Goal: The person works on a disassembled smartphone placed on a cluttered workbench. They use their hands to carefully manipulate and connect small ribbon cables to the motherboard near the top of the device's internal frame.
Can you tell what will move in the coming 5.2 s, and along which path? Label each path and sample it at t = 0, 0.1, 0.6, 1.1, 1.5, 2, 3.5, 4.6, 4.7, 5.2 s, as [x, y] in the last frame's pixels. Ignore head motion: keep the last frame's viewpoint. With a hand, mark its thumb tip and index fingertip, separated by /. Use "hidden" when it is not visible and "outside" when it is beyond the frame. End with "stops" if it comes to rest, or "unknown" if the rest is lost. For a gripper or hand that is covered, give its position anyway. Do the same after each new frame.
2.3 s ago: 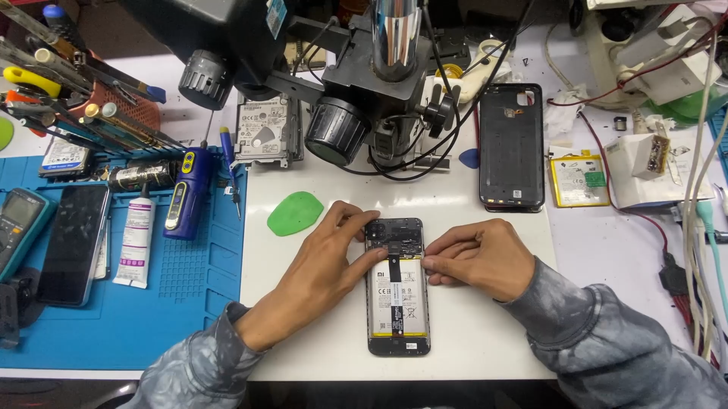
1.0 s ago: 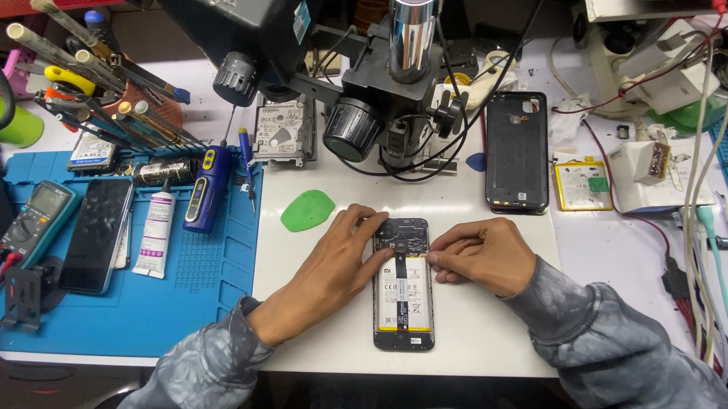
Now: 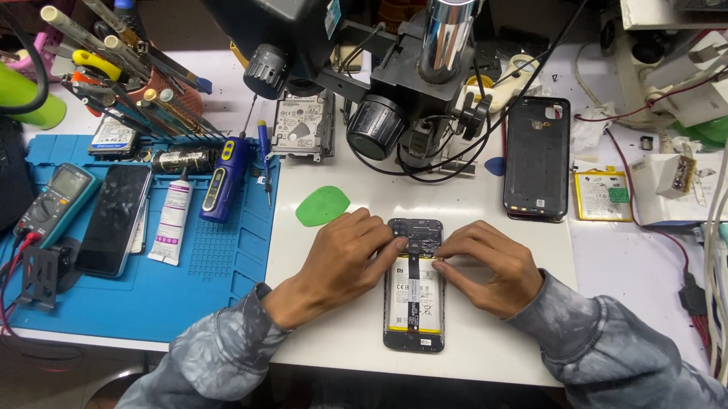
left hand: [403, 240]/[386, 251] [400, 237]/[384, 252] [393, 235]/[368, 264] [399, 236]/[380, 259] [400, 241]/[399, 245] [398, 245]/[392, 254] [273, 255]/[263, 270] [203, 179]/[202, 205] [179, 166]/[185, 181] [156, 123]/[139, 107]
right hand: [435, 261]/[434, 255] [436, 262]/[434, 256] [435, 264]/[432, 256] [439, 262]/[436, 255] [440, 259]/[437, 254] [442, 257]/[436, 243] [408, 284]/[399, 244] [400, 268]/[388, 227] [401, 268]/[390, 229] [403, 262]/[395, 226]

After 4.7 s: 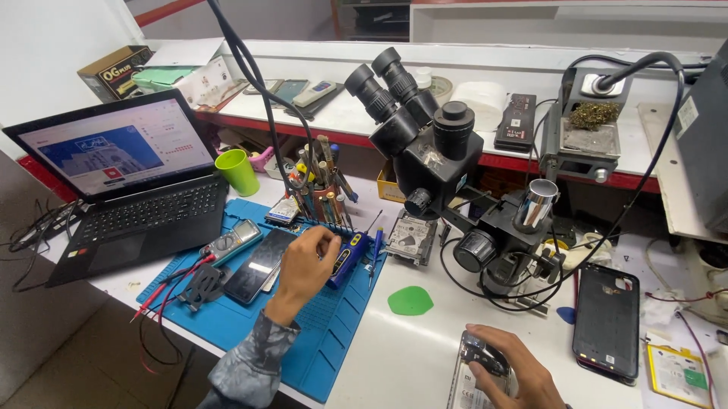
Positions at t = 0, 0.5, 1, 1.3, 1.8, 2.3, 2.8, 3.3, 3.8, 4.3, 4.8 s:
teal precision screwdriver: hidden hidden hidden hidden hidden [450, 301] [469, 307] [314, 214] hidden hidden hidden
left hand: [337, 239]/[335, 250] [330, 211]/[324, 201] [328, 209]/[325, 207] [328, 209]/[323, 205] [318, 199]/[310, 202] [445, 278]/[444, 285] [465, 289]/[463, 291] [312, 204]/[309, 208] [324, 211]/[321, 209] [328, 207]/[325, 201] [336, 218]/[323, 202]
right hand: [473, 367]/[470, 330] [474, 364]/[473, 331] [477, 364]/[474, 331] [477, 362]/[475, 329] [477, 364]/[476, 332] [485, 361]/[482, 342] [498, 361]/[496, 354] [492, 365]/[490, 361] [494, 358]/[486, 360] [491, 361]/[486, 360] [512, 369]/[511, 359]

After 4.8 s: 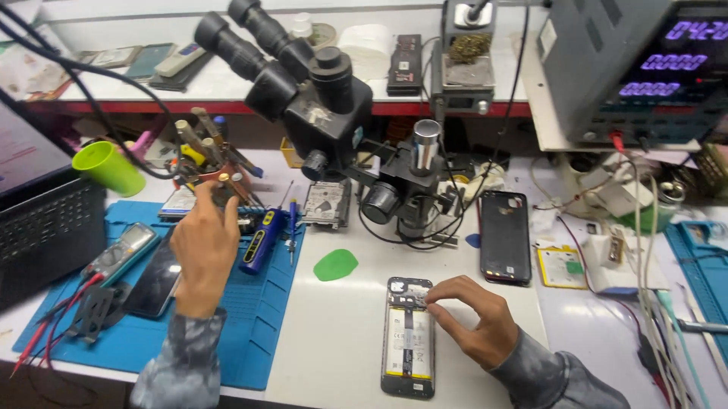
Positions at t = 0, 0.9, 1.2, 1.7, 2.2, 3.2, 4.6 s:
gray metal precision screwdriver: [704, 327] [704, 327] [704, 327] [699, 329] [702, 328] [409, 278] hidden
left hand: [234, 201]/[214, 187] [430, 301]/[426, 297] [430, 304]/[427, 302] [422, 329]/[418, 335] [442, 320]/[434, 321] [419, 275]/[420, 269] [417, 286]/[424, 279]
right hand: [430, 308]/[429, 299] [556, 337]/[557, 328] [636, 330]/[631, 326] outside/[709, 316] outside/[715, 328] [422, 284]/[420, 279] [421, 317]/[419, 299]

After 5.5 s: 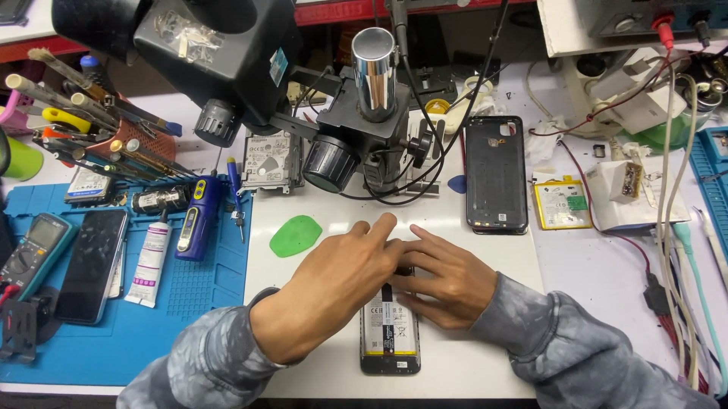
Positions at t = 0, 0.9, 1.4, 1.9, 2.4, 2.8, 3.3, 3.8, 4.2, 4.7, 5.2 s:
left hand: [361, 265]/[384, 253] [359, 274]/[402, 247] [352, 275]/[382, 262] [332, 261]/[355, 260] [330, 264]/[357, 243] [331, 268]/[353, 251] [335, 264]/[354, 247] [355, 255]/[357, 248] [364, 263]/[365, 256] [347, 267]/[367, 258] [360, 266]/[379, 262]
right hand: [399, 297]/[390, 285] [398, 292]/[402, 286] [400, 284]/[398, 273] [396, 282]/[393, 264] [399, 275]/[397, 265] [401, 274]/[399, 265] [401, 274]/[399, 267] [401, 274]/[396, 253] stops

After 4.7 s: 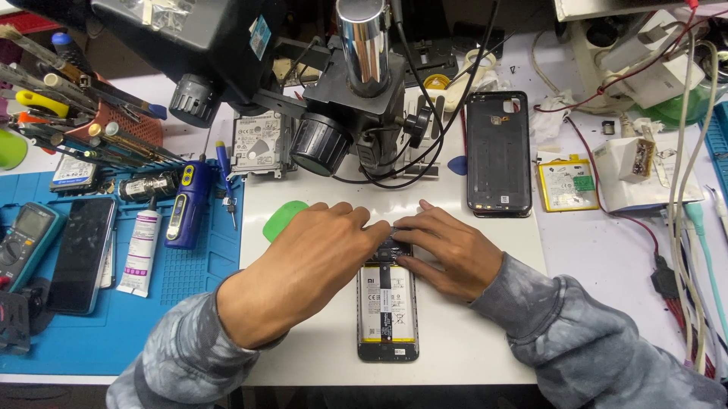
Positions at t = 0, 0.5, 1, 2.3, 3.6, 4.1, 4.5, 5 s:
left hand: [341, 253]/[362, 243] [356, 252]/[374, 247] [329, 266]/[385, 232] [360, 247]/[364, 255] [390, 270]/[394, 260] [386, 273]/[406, 254] [373, 272]/[400, 254] [376, 262]/[393, 253]
right hand: [400, 258]/[395, 239] [397, 260]/[395, 235] [397, 260]/[395, 234] [391, 284]/[391, 234] [390, 299]/[388, 246] [385, 302]/[369, 244] [387, 300]/[378, 249] [385, 296]/[376, 243]

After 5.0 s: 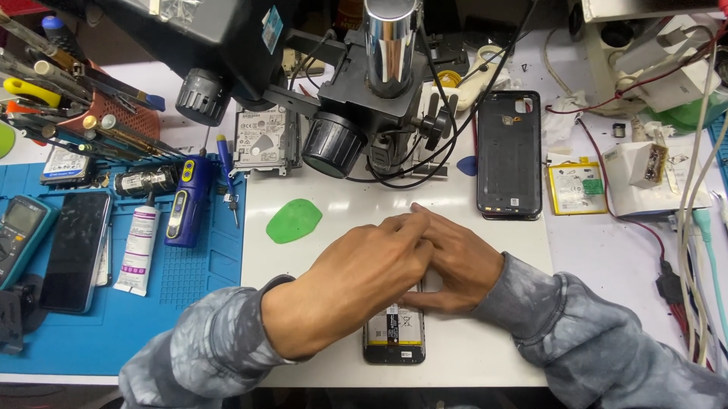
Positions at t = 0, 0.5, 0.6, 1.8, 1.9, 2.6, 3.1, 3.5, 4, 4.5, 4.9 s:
left hand: [386, 264]/[404, 255] [361, 264]/[392, 251] [369, 271]/[405, 254] [376, 255]/[385, 256] [361, 267]/[403, 246] [346, 247]/[361, 249] [335, 239]/[351, 243] [327, 248]/[353, 252] [340, 242]/[358, 240] [362, 245]/[392, 228] [376, 240]/[399, 222]
right hand: [395, 298]/[386, 245] [386, 292]/[395, 247] [384, 293]/[378, 239] [392, 282]/[398, 250] [392, 283]/[399, 255] [409, 262]/[396, 250] [394, 257]/[397, 248] [392, 252]/[395, 242] [388, 269]/[390, 232] [388, 269]/[395, 229] [388, 269]/[395, 229]

